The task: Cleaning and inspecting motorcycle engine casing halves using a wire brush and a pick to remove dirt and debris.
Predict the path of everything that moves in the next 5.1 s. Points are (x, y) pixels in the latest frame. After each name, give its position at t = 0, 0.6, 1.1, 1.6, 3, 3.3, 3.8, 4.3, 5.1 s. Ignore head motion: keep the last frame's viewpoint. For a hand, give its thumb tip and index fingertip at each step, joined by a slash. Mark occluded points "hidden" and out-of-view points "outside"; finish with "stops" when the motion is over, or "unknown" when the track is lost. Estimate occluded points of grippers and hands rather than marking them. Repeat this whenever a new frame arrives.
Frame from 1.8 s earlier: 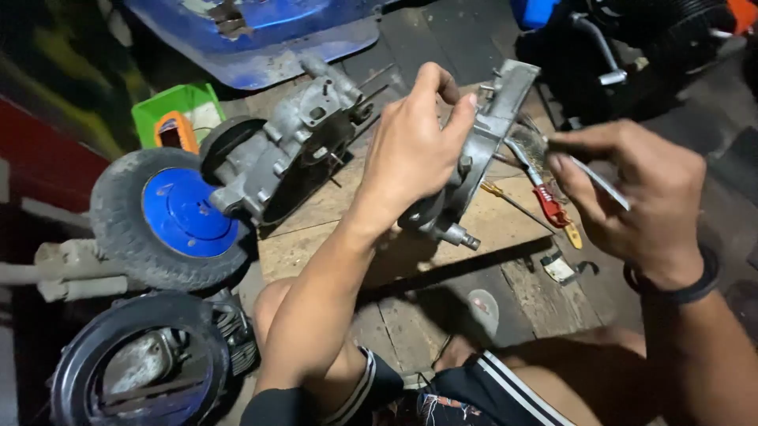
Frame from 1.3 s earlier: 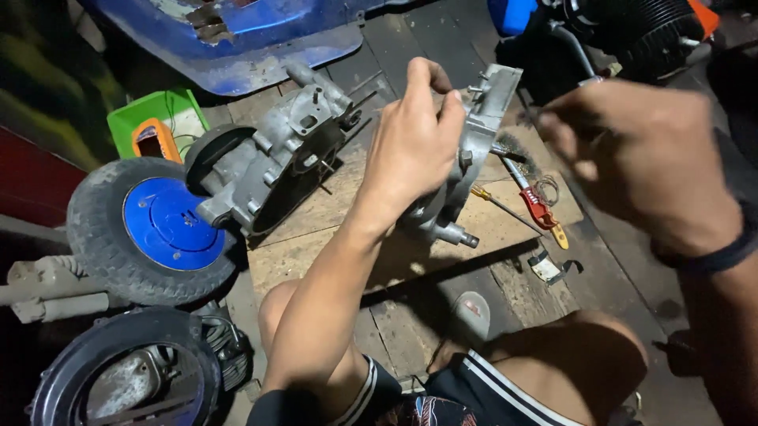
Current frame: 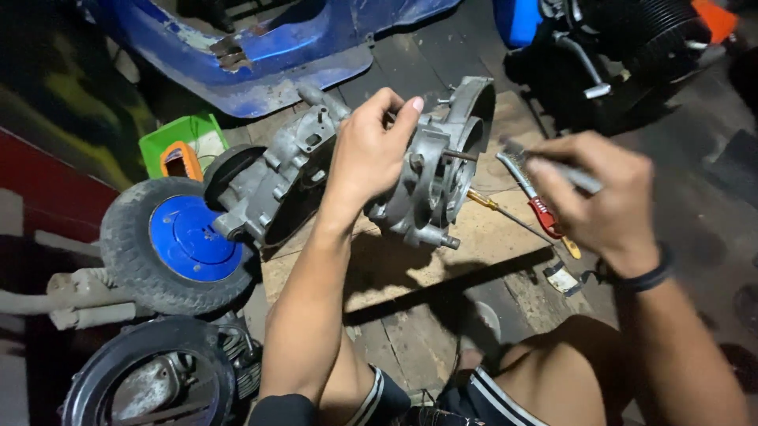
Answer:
grey engine casing half with round flywheel housing: (436, 166) (413, 158) (412, 162) (412, 160) (407, 161) (407, 161) (415, 161) (412, 158) (498, 172)
small thin metal brush: (563, 172) (444, 189) (437, 193) (441, 203) (437, 199) (437, 203) (613, 278) (628, 218) (644, 153)
left hand: (414, 106)/(405, 124) (372, 112)/(362, 132) (379, 116)/(368, 136) (377, 116)/(366, 138) (372, 113)/(360, 136) (372, 115)/(359, 136) (376, 118)/(363, 139) (374, 117)/(358, 131) (474, 166)/(452, 154)
right hand: (534, 164)/(540, 150) (427, 183)/(429, 178) (418, 198)/(438, 192) (460, 216)/(454, 204) (454, 208)/(450, 204) (456, 212)/(447, 205) (562, 269)/(572, 252) outside/(450, 398) (634, 146)/(631, 148)

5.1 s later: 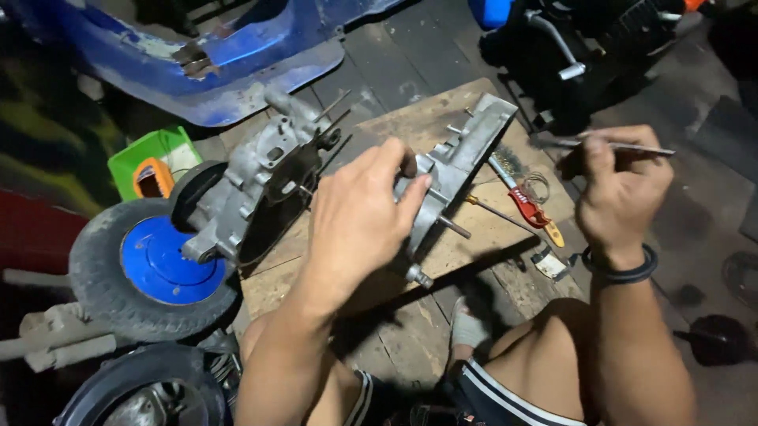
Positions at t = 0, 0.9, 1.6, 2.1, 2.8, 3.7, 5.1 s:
grey engine casing half with round flywheel housing: (448, 183) (475, 190) (472, 200) (444, 202) (456, 194) (434, 228) (438, 225)
small thin metal brush: (604, 144) (554, 142) (565, 134) (603, 116) (596, 128) (579, 173) (593, 154)
left hand: (422, 179)/(398, 169) (450, 213)/(435, 201) (447, 228)/(429, 218) (410, 236)/(396, 210) (411, 221)/(394, 197) (364, 240)/(363, 225) (367, 227)/(364, 215)
right hand: (593, 137)/(591, 139) (537, 134)/(542, 145) (539, 134)/(543, 145) (585, 114)/(586, 124) (598, 116)/(593, 124) (568, 172)/(567, 184) (570, 159)/(571, 170)

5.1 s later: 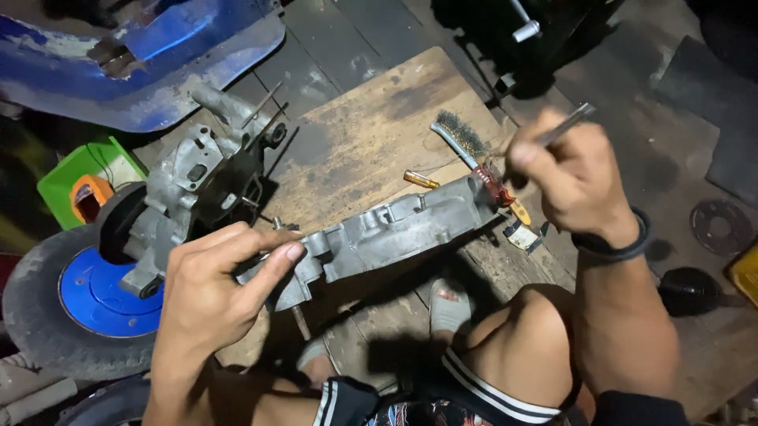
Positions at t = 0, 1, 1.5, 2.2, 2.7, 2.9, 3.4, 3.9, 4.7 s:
grey engine casing half with round flywheel housing: (377, 240) (366, 247) (344, 254) (343, 243) (354, 245) (351, 246) (355, 240) (355, 245) (357, 247)
small thin metal brush: (539, 144) (490, 163) (475, 159) (463, 141) (448, 150) (424, 137) (435, 111) (439, 132) (454, 134)
left hand: (294, 254)/(290, 240) (289, 247)/(291, 245) (268, 243)/(265, 237) (271, 200)/(250, 208) (291, 197)/(258, 212) (295, 196)/(261, 214) stops
right hand: (515, 153)/(517, 164) (472, 172)/(482, 179) (460, 165)/(471, 170) (448, 147)/(457, 157) (433, 156)/(448, 171) (418, 159)/(432, 161) (422, 120)/(435, 118) (433, 156)/(437, 156) (445, 140)/(449, 138)

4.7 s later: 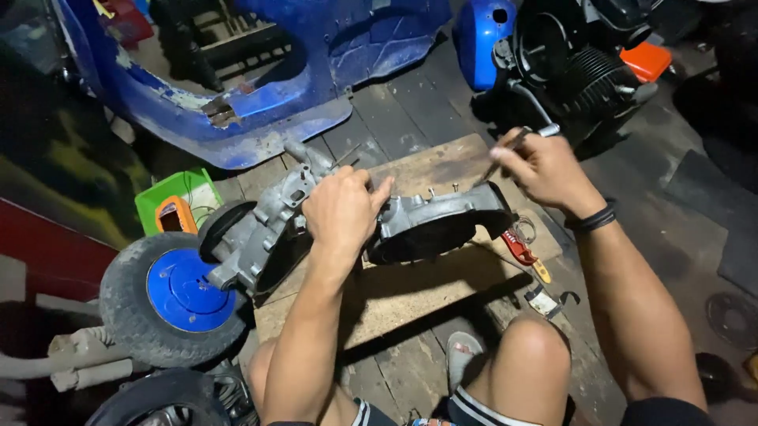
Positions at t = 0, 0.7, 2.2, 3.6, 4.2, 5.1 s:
grey engine casing half with round flywheel housing: (429, 225) (414, 242) (423, 241) (405, 219) (405, 221) (421, 228)
small thin metal brush: (503, 154) (495, 193) (483, 160) (429, 143) (447, 165) (447, 158)
left hand: (396, 181)/(365, 194) (354, 217)/(328, 240) (380, 294)/(343, 298) (406, 295)/(400, 300) (429, 296)/(413, 303) (386, 256)/(386, 246)
right hand: (497, 157)/(499, 157) (491, 193)/(490, 183) (469, 176)/(475, 145) (420, 151)/(433, 120) (426, 198)/(457, 144) (450, 201)/(440, 138)

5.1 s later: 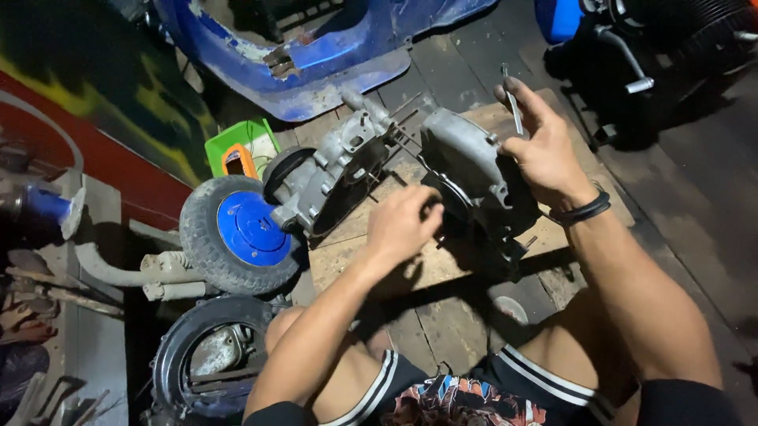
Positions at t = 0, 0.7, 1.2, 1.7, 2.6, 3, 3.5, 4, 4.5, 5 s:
grey engine casing half with round flywheel housing: (474, 178) (490, 184) (452, 196) (424, 193) (425, 193) (426, 191) (435, 188) (430, 163) stops
small thin metal brush: (513, 104) (513, 103) (436, 120) (401, 126) (530, 164) (525, 167) (497, 137) stops
red-handled wire brush: (552, 158) (552, 158) (552, 158) (552, 158) (552, 158) (552, 158) (567, 175) (559, 182) (563, 166) (557, 161)
left hand: (435, 204)/(435, 195) (452, 200)/(416, 150) (456, 202)/(417, 170) (427, 202)/(387, 179) (402, 192)/(367, 174) (401, 191)/(366, 175) (414, 185)/(378, 169) (421, 170)/(388, 159) (423, 161)/(391, 152) (425, 160)/(391, 153)
right hand: (508, 152)/(507, 82) (532, 150)/(504, 85) (463, 158)/(428, 100) (425, 158)/(392, 108) (541, 186)/(532, 171) (532, 185)/(531, 178) (572, 193)/(595, 176) (560, 206)/(585, 195) (571, 180)/(582, 177) (563, 184)/(576, 169)

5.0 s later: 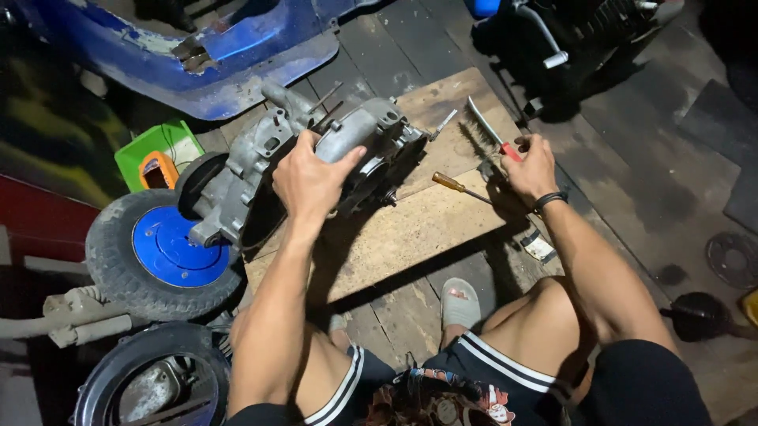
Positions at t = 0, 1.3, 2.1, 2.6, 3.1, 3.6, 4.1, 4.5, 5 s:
red-handled wire brush: (497, 138) (394, 146) (357, 121) (342, 78) (331, 62) (330, 70) (489, 141) (478, 142) (477, 138)
left hand: (360, 153)/(323, 148) (359, 148)/(323, 140) (364, 148)/(330, 143) (364, 153)/(333, 145) (363, 151)/(330, 143) (363, 151)/(328, 144) (360, 135)/(326, 139) (360, 133)/(326, 138) (364, 130)/(329, 137)
right hand: (507, 160)/(518, 143) (466, 190)/(448, 159) (455, 170)/(435, 129) (432, 136)/(412, 95) (414, 127)/(399, 89) (404, 122)/(396, 83) (506, 169)/(519, 156) (491, 166)/(505, 160) (489, 165)/(503, 158)

